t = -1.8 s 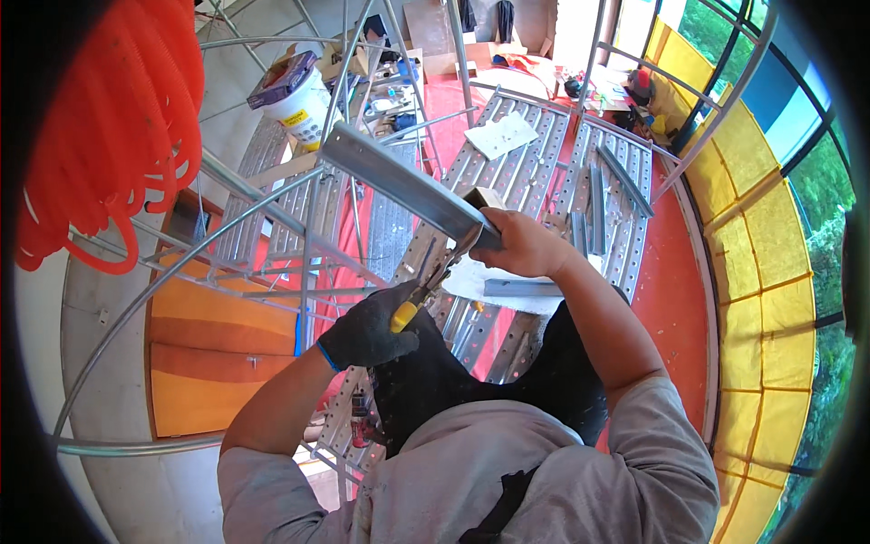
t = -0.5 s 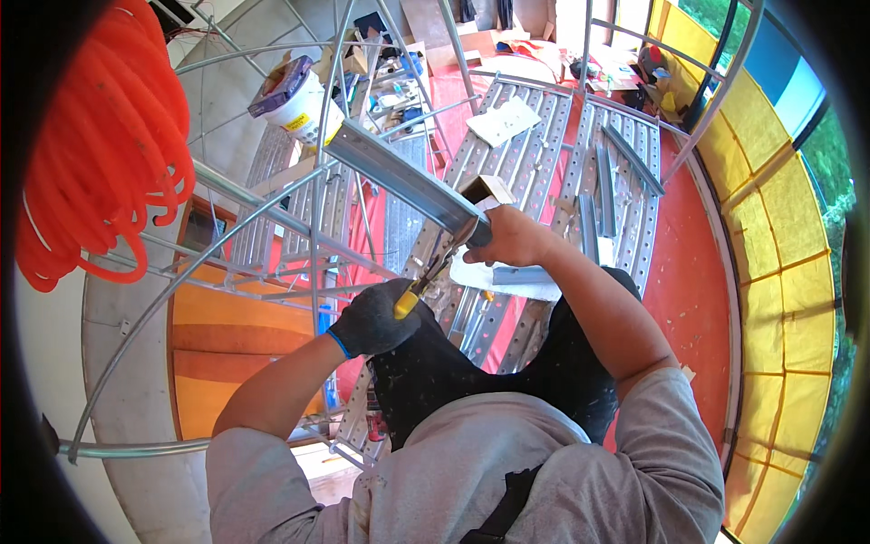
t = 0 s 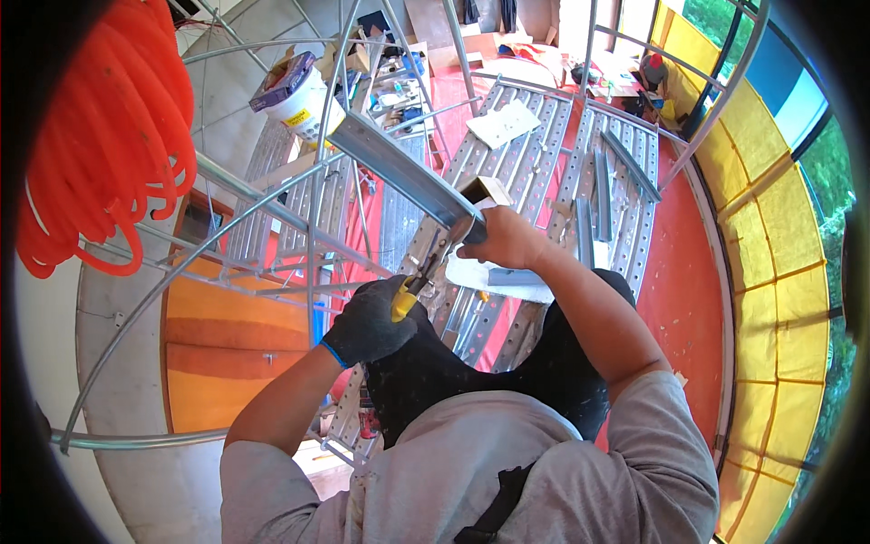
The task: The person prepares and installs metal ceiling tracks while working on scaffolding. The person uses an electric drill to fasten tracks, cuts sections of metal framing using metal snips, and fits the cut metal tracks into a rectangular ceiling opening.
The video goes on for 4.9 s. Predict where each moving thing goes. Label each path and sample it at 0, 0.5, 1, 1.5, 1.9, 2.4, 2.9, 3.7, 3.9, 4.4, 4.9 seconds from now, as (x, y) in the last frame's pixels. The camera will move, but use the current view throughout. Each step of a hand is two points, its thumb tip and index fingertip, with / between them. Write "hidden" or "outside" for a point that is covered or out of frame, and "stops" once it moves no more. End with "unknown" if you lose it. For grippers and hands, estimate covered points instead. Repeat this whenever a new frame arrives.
grey metal track section: (405, 175) (400, 173) (405, 172) (410, 173) (406, 174) (411, 165) (416, 157) (422, 146) (412, 161) (397, 177) (395, 180)
left hand: (410, 317)/(405, 280) (411, 328)/(406, 278) (419, 317)/(407, 289) (420, 320)/(405, 279) (413, 314)/(405, 284) (416, 317)/(404, 279) (419, 317)/(400, 276) (413, 327)/(397, 288) (419, 332)/(402, 278) (416, 330)/(397, 278) (411, 323)/(401, 285)
right hand: (466, 251)/(472, 232) (460, 238)/(481, 226) (461, 240)/(485, 229) (471, 230)/(487, 224) (473, 228)/(483, 224) (471, 226)/(483, 221) (464, 223)/(480, 221) (468, 212)/(485, 210) (471, 218)/(484, 216) (463, 232)/(473, 224) (468, 230)/(472, 218)

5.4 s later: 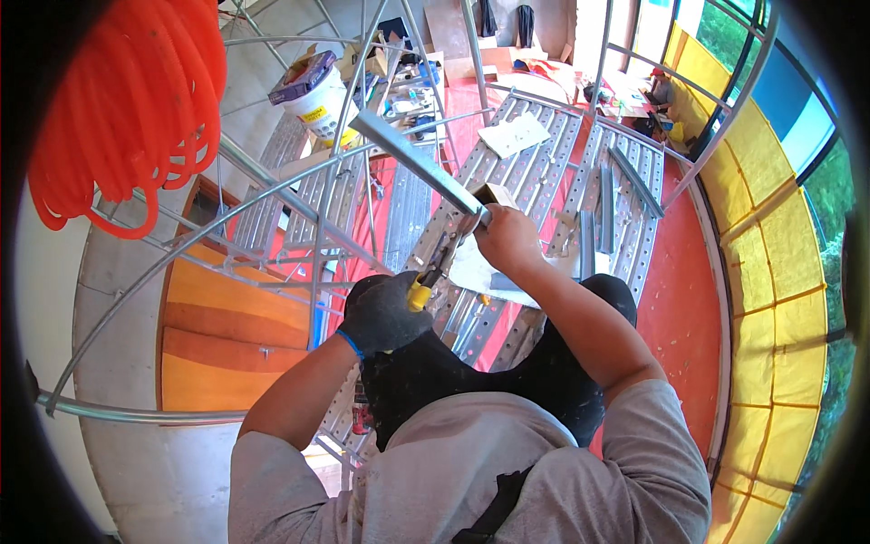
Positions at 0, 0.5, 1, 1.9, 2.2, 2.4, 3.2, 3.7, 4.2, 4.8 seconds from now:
grey metal track section: (421, 165) (456, 120) (518, 122) (483, 217) (468, 228) (497, 170) (518, 174) (506, 199) (507, 205) (503, 221)
yellow-handled metal snips: (432, 275) (462, 257) (427, 245) (417, 201) (418, 204) (348, 209) (371, 322) (369, 312) (435, 266) (455, 279)
left hand: (424, 310)/(410, 283) (464, 310)/(450, 249) (446, 266)/(436, 231) (438, 230)/(432, 232) (435, 236)/(426, 200) (351, 245)/(334, 185) (382, 358)/(353, 294) (364, 349)/(350, 291) (441, 309)/(436, 293) (461, 325)/(457, 289)
right hand: (476, 219)/(486, 215) (491, 189)/(502, 194) (486, 182)/(494, 192) (518, 227)/(515, 179) (518, 246)/(520, 209) (504, 217)/(530, 195) (506, 204)/(507, 190) (506, 211)/(509, 211) (511, 211)/(525, 217) (512, 229)/(530, 225)

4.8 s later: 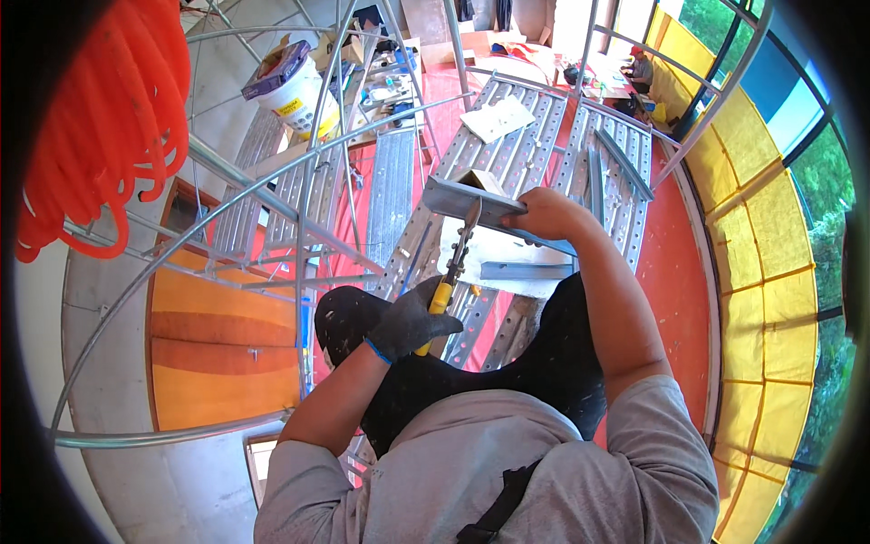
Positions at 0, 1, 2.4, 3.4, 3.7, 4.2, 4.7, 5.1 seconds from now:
grey metal track section: (496, 212) (496, 218) (490, 215) (459, 222) (461, 211) (450, 221) (451, 213) (454, 212)
yellow-handled metal snips: (449, 276) (448, 277) (445, 275) (404, 288) (402, 279) (398, 291) (398, 278) (402, 288)
left hand: (458, 324)/(451, 285) (453, 325)/(450, 297) (452, 322)/(445, 289) (402, 328)/(391, 305) (397, 315)/(386, 302) (400, 315)/(386, 301) (398, 303)/(386, 291) (406, 323)/(394, 292)
right hand: (507, 221)/(524, 215) (507, 222)/(523, 218) (502, 221)/(518, 221) (472, 228)/(489, 226) (466, 220)/(484, 219) stops

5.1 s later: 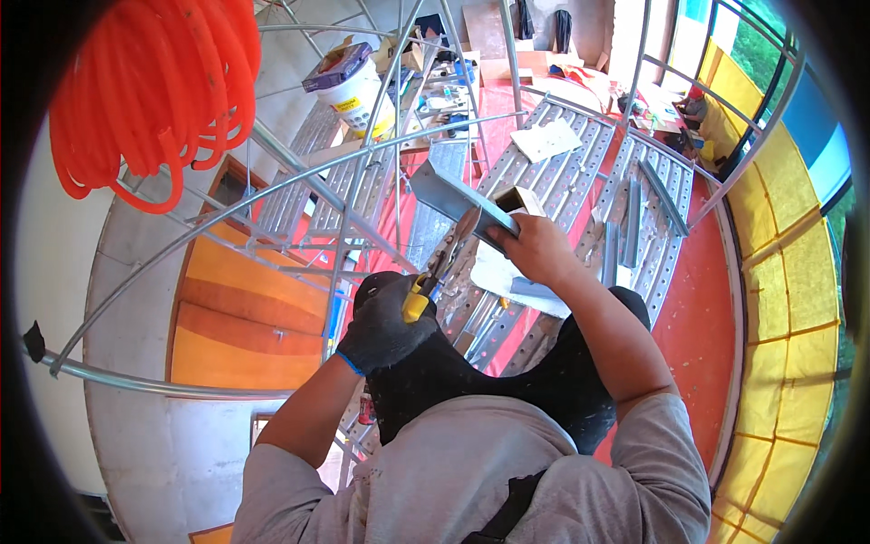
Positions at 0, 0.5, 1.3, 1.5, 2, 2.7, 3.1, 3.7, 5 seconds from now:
grey metal track section: (487, 220) (482, 238) (478, 232) (474, 233) (483, 231) (483, 230) (487, 225) stops
yellow-handled metal snips: (430, 283) (415, 286) (410, 290) (409, 288) (415, 283) (415, 280) (422, 275) (415, 287) (419, 275)
left hand: (428, 316)/(421, 286) (412, 324)/(402, 270) (408, 330)/(396, 281) (404, 322)/(400, 283) (409, 317)/(404, 280) (415, 307)/(406, 278) (414, 307)/(406, 272) (412, 327)/(399, 276) (413, 304)/(402, 279)
right hand: (494, 229)/(513, 234) (485, 250)/(488, 247) (496, 240)/(484, 221) (497, 245)/(489, 232) (501, 242)/(497, 232) (488, 237)/(492, 229) (491, 231)/(496, 225) (492, 231)/(499, 228) (505, 232)/(500, 215)

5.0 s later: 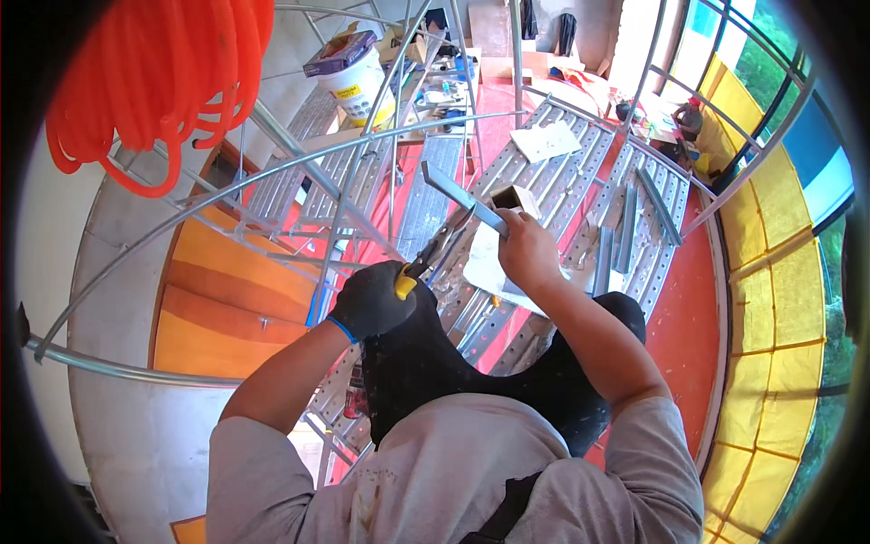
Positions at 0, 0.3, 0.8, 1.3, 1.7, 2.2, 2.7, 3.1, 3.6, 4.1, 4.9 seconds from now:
grey metal track section: (492, 220) (530, 179) (501, 225) (490, 240) (503, 235) (502, 236) (514, 230) (518, 228) (548, 190) (549, 191) (530, 205)
yellow-handled metal snips: (419, 267) (416, 277) (429, 138) (426, 157) (430, 161) (434, 160) (443, 173) (454, 186) (433, 220) (477, 273) (473, 273)
left hand: (412, 296)/(401, 270) (419, 306)/(405, 261) (451, 174)/(420, 134) (444, 180)/(443, 181) (453, 184)/(451, 188) (454, 182)/(452, 181) (457, 189)/(463, 191) (464, 199)/(485, 206) (440, 261)/(446, 242) (474, 319)/(483, 291) (468, 314)/(477, 290)
right hand: (509, 229)/(504, 211) (517, 198)/(530, 195) (496, 233)/(499, 232) (495, 260)/(498, 256) (497, 248)/(515, 234) (495, 243)/(520, 216) (519, 244)/(527, 212) (515, 243)/(523, 211) (543, 203)/(552, 173) (547, 205)/(557, 171) (532, 211)/(533, 186)

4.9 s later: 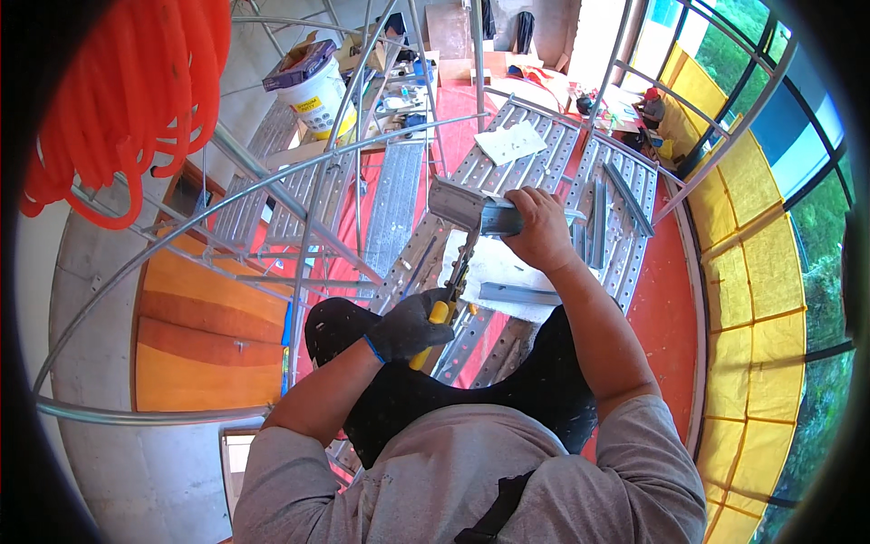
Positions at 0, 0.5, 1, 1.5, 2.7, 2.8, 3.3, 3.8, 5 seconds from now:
grey metal track section: (504, 216) (505, 218) (501, 219) (505, 220) (499, 227) (498, 226) (500, 227) (501, 229) (527, 214)
yellow-handled metal snips: (451, 290) (454, 291) (451, 291) (456, 290) (450, 286) (448, 285) (454, 287) (454, 284) (425, 252)
left hand: (451, 332)/(456, 307) (457, 329)/(453, 312) (463, 323)/(454, 311) (464, 319)/(453, 309) (461, 315)/(449, 297) (460, 317)/(450, 298) (461, 312)/(448, 302) (461, 312)/(452, 301) (440, 260)/(430, 268)
right hand: (506, 221)/(506, 197) (506, 221)/(504, 196) (505, 224)/(505, 197) (510, 225)/(510, 199) (506, 235)/(506, 205) (505, 234)/(506, 205) (506, 233)/(507, 207) (498, 239)/(500, 212) (505, 187)/(528, 182)

